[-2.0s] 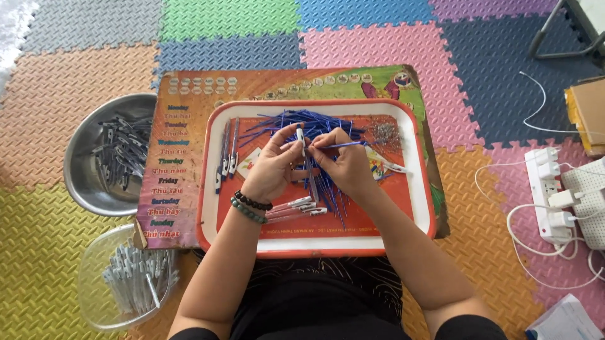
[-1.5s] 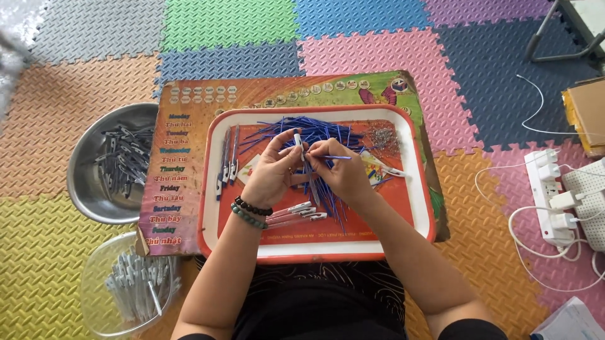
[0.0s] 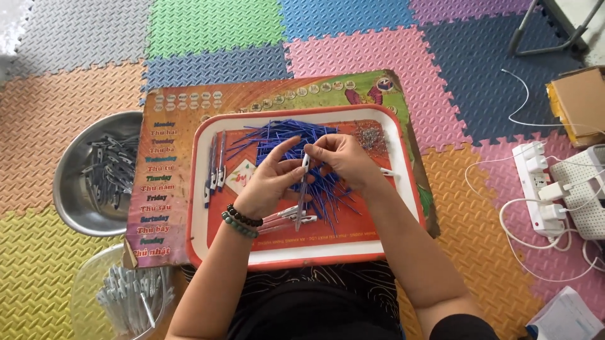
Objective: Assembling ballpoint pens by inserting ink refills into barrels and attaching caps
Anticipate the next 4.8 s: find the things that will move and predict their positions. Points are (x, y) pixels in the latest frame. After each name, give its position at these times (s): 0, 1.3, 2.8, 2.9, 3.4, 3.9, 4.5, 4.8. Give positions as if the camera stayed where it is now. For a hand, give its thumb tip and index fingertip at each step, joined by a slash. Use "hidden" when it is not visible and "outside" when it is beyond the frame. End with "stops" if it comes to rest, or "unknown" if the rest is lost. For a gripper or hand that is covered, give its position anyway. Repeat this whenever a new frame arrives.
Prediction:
clear pen barrel with white clip: (302, 191) (297, 173) (297, 172) (297, 173) (294, 174) (285, 176) (301, 188) (304, 174)
blue ink refill: hidden (326, 136) (315, 158) (314, 159) (311, 169) (327, 136) hidden hidden
left hand: (301, 168)/(296, 137) (288, 150)/(295, 137) (285, 150)/(288, 135) (280, 148)/(286, 137) (272, 141)/(278, 140) (259, 138)/(266, 135) (309, 170)/(301, 138) (305, 168)/(310, 158)
right hand: (306, 143)/(311, 153) (305, 149)/(312, 142) (296, 161)/(299, 160) (295, 162)/(298, 162) (293, 166)/(293, 168) (306, 157)/(310, 132) (313, 142)/(315, 152) (323, 132)/(323, 142)

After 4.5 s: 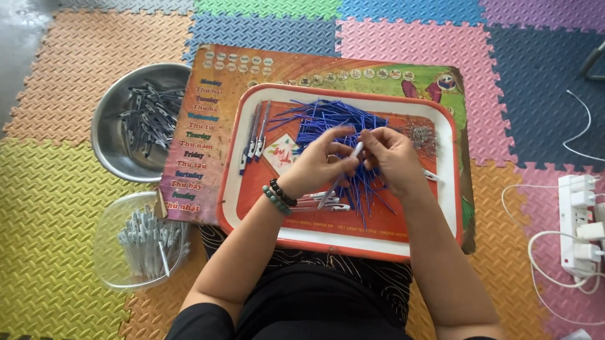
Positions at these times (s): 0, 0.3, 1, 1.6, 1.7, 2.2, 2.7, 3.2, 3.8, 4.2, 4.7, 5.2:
clear pen barrel with white clip: (341, 176) (347, 162) (361, 163) (363, 160) (363, 161) (362, 162) (359, 161) (355, 166) (339, 163) (345, 159) (350, 177) (322, 192)
blue ink refill: hidden hidden hidden hidden hidden hidden hidden (389, 122) (350, 145) (359, 132) (414, 114) (452, 108)
left hand: (355, 159)/(352, 124) (351, 156)/(356, 147) (350, 169)/(356, 152) (347, 164)/(354, 149) (348, 166)/(354, 150) (344, 166)/(350, 151) (343, 163)/(351, 148) (342, 167)/(349, 153) (336, 147)/(339, 142) (325, 142)/(333, 139) (321, 171)/(325, 148) (289, 180)/(296, 177)
right hand: (364, 130)/(363, 141) (377, 122)/(373, 132) (379, 119)/(385, 136) (383, 119)/(371, 124) (379, 118)/(375, 131) (376, 118)/(379, 133) (377, 116)/(378, 129) (407, 113)/(398, 113) (363, 130)/(343, 136) (384, 120)/(374, 119) (410, 113)/(400, 115) (434, 115)/(429, 120)

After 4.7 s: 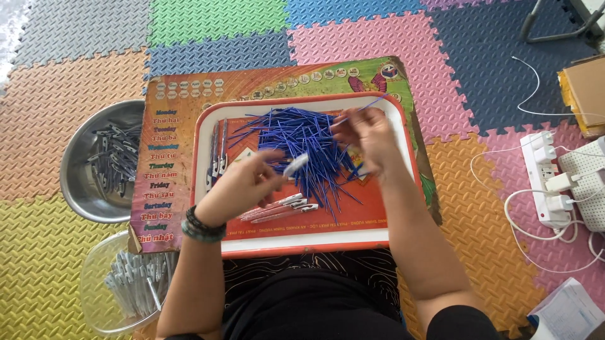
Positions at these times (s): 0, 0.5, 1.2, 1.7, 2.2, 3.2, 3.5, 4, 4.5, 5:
clear pen barrel with white clip: (282, 178) (246, 198) stops
clear pen barrel with white clip: (223, 147) (223, 147) (226, 147) (266, 142) (294, 164) (300, 160) (299, 160) (299, 161) (308, 173) (294, 188)
blue ink refill: (361, 110) (398, 98) (402, 99) (400, 105) (351, 120) (327, 136) (324, 138) (345, 125) (354, 124) (380, 115)
left hand: (281, 178)/(283, 155) (259, 192)/(265, 188) (218, 168)/(215, 165) (245, 139)/(246, 126) (289, 140)/(285, 119) (297, 154)/(295, 129) (297, 153)/(293, 127) (298, 153)/(296, 129) (308, 169)/(312, 144) (296, 182)/(307, 145)
right hand: (357, 110)/(350, 113) (383, 107)/(381, 113) (390, 107)/(390, 109) (376, 108)/(385, 109) (330, 128)/(333, 125) (301, 143)/(307, 140) (300, 143)/(304, 140) (320, 133)/(316, 123) (325, 123)/(323, 128) (350, 105)/(348, 107)

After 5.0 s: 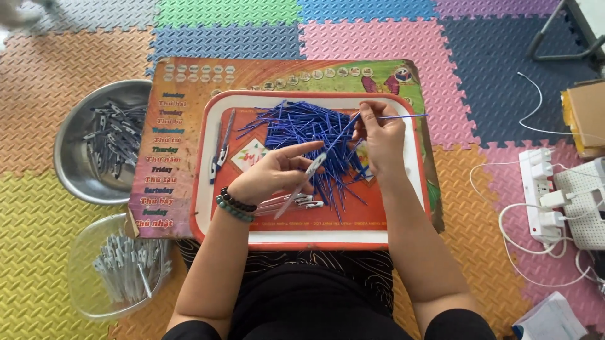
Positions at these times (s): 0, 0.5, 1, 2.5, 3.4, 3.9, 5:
clear pen barrel with white clip: (302, 184) (297, 195) (295, 182) (272, 189) (256, 184) stops
clear pen barrel with white clip: (226, 138) (226, 138) (226, 138) (226, 138) (229, 134) (233, 136) (308, 160)
blue ink refill: (394, 117) (410, 117) (334, 130) (414, 106) (414, 105) (407, 105) (351, 125)
left hand: (304, 178)/(318, 142) (298, 183)/(322, 153) (292, 169)/(308, 135) (280, 191)/(281, 185) (229, 158)/(219, 155) (221, 155)/(216, 155) (306, 147)/(303, 124)
right hand: (365, 104)/(362, 106) (380, 98)/(379, 103) (326, 136)/(334, 117) (404, 111)/(406, 112) (409, 108)/(408, 107) (403, 107)/(402, 107) (325, 135)/(330, 130)

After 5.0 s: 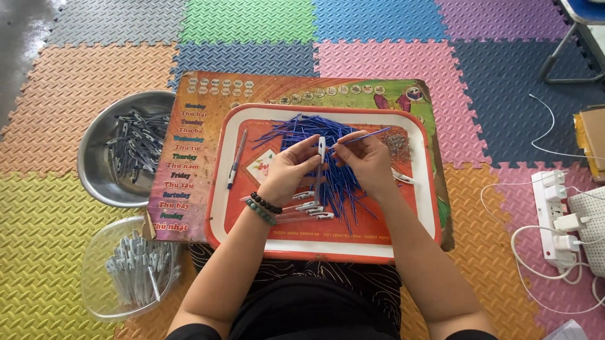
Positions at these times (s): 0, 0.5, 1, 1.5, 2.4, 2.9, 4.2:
blue ink refill: (361, 137) (347, 139) (355, 140) (356, 139) (359, 141) stops
left hand: (317, 157)/(315, 135) (326, 169)/(321, 142) (321, 164)/(316, 138) stops

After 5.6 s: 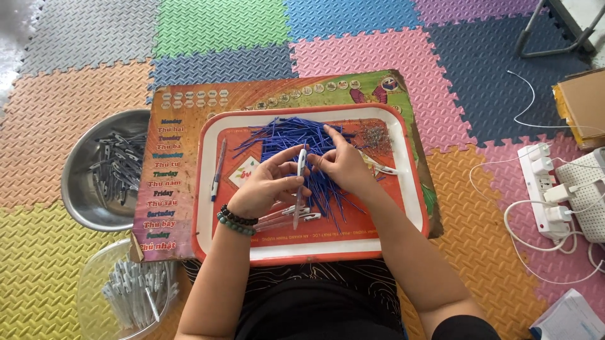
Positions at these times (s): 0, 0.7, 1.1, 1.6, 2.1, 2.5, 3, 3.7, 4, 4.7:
clear pen barrel with white clip: (299, 187) (300, 194) (294, 191) (275, 178) (272, 164) (269, 173) (273, 200) (270, 206) stops
clear pen with white clip and blue tip: (218, 170) (218, 170) (218, 170) (218, 170) (218, 170) (218, 170) (218, 170) (211, 157) (265, 147) (305, 174)
blue ink refill: hidden (323, 149) (322, 142) (318, 157) (304, 169) (355, 120) (377, 113) (361, 116) (364, 115) (330, 140)
left hand: (299, 181)/(301, 146) (304, 185)/(310, 154) (298, 176)/(308, 157) (288, 163)/(295, 159) (285, 152)/(294, 162) (268, 156)/(263, 136) (284, 205)/(285, 194) (204, 169)/(201, 166) (255, 142)/(242, 130) (287, 153)/(291, 140)
right hand: (309, 158)/(326, 126) (332, 129)/(319, 136) (324, 137)/(316, 142) (325, 137)/(321, 147) (304, 159)/(302, 161) (349, 132)/(348, 126) (374, 120)/(377, 121) (351, 119)/(350, 122) (350, 123)/(352, 119) (305, 152)/(312, 147)

